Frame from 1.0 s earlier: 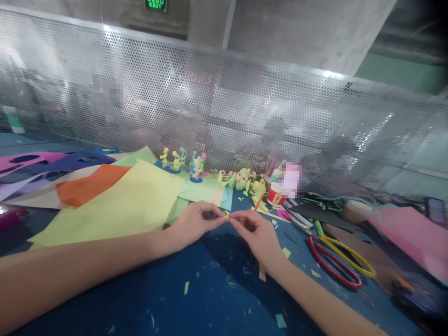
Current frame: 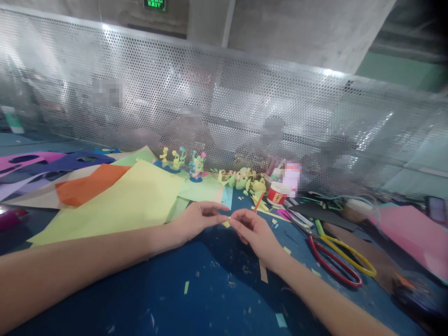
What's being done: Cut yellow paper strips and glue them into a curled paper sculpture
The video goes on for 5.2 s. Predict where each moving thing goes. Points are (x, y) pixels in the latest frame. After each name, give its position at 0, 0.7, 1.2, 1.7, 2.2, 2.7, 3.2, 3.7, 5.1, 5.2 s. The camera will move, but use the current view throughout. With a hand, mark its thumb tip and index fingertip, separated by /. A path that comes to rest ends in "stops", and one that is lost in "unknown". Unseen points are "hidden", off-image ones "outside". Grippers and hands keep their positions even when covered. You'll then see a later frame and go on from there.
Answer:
small yellow paper strip: (227, 223) (224, 225) (222, 217) (230, 212) (229, 212) (230, 212) (233, 212) (234, 217) (234, 214) (233, 212)
left hand: (229, 218)/(229, 213) (227, 215)/(228, 221) (224, 217)/(225, 227) (226, 214)/(225, 226) (225, 216)/(225, 227) (228, 218)/(227, 229) (229, 224)/(230, 225) stops

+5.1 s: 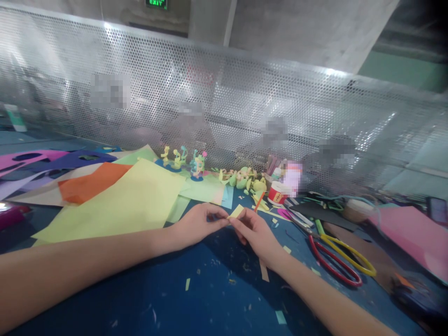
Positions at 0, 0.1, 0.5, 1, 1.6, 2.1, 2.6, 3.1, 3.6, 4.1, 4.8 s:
small yellow paper strip: (235, 213) (234, 211) (230, 211) (230, 218) (230, 222) stops
right hand: (232, 218)/(239, 225) (232, 218)/(237, 222) (235, 219)/(230, 217) (233, 220)/(231, 220) (235, 215)/(234, 218) (234, 218)/(232, 216) stops

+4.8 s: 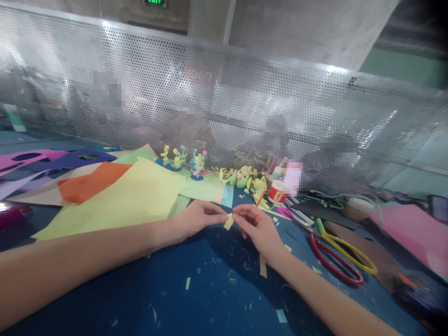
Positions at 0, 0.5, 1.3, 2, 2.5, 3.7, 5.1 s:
left hand: (229, 218)/(229, 220) (229, 215)/(228, 221) (226, 212)/(225, 213) (230, 218)/(232, 210) (229, 220)/(229, 211) (228, 217)/(231, 209) (227, 215)/(229, 212)

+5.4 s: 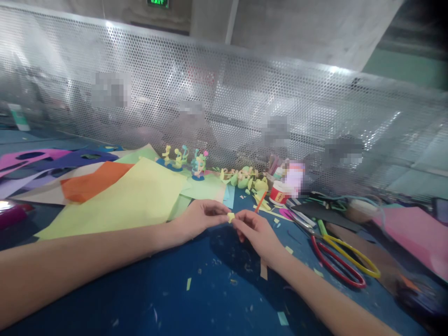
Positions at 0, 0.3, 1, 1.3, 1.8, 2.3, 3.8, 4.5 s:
left hand: (230, 219)/(232, 215) (229, 215)/(229, 216) (230, 215)/(230, 215) (229, 212)/(230, 214) (227, 211)/(229, 206) (229, 217)/(233, 210) (231, 218)/(234, 223) (228, 215)/(231, 207)
right hand: (233, 219)/(236, 225) (232, 219)/(234, 224) (233, 218)/(233, 219) (235, 218)/(233, 217) (237, 214)/(231, 217) (236, 216)/(236, 224) (236, 216)/(234, 224) (237, 216)/(237, 215)

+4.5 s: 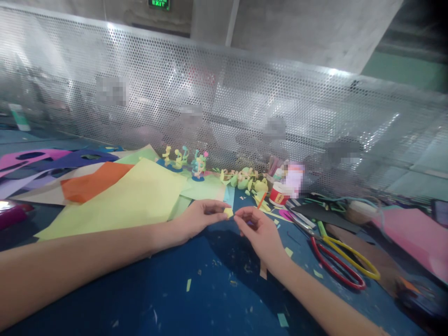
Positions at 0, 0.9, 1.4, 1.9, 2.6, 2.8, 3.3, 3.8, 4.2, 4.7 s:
small yellow paper strip: (229, 213) (230, 220) (229, 216) (228, 219) (231, 227) (230, 220) (230, 221) (228, 213) (229, 216) (230, 219)
left hand: (228, 216)/(231, 208) (232, 219)/(233, 216) (230, 216)/(230, 214) (230, 220)/(229, 216) (232, 228)/(233, 224) (230, 220)/(231, 216) (231, 225)/(231, 220) (228, 218)/(232, 210) (230, 220)/(231, 213) (229, 223)/(230, 217)
right hand: (237, 217)/(236, 216) (236, 217)/(234, 220) (236, 220)/(234, 220) (237, 224)/(234, 223) (238, 230)/(236, 231) (237, 224)/(236, 224) (237, 229)/(235, 229) (236, 223)/(233, 221) (239, 220)/(235, 218) (240, 225)/(235, 223)

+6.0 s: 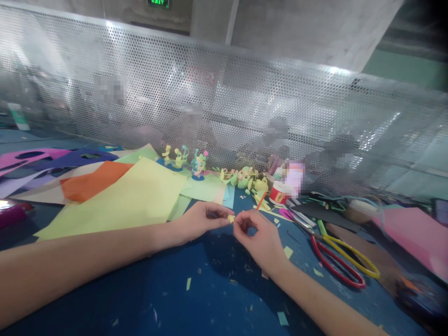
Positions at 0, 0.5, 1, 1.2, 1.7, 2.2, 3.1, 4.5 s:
left hand: (231, 222)/(235, 216) (232, 221)/(236, 215) (228, 219)/(229, 213) (230, 219)/(231, 214) (229, 224)/(231, 216) (232, 231)/(236, 225) (232, 226)/(234, 221) (230, 226)/(231, 220)
right hand: (239, 225)/(237, 224) (238, 224)/(237, 225) (239, 218)/(237, 215) (239, 220)/(236, 217) (239, 223)/(236, 224) (239, 230)/(236, 233) (239, 226)/(235, 230) (239, 227)/(236, 228)

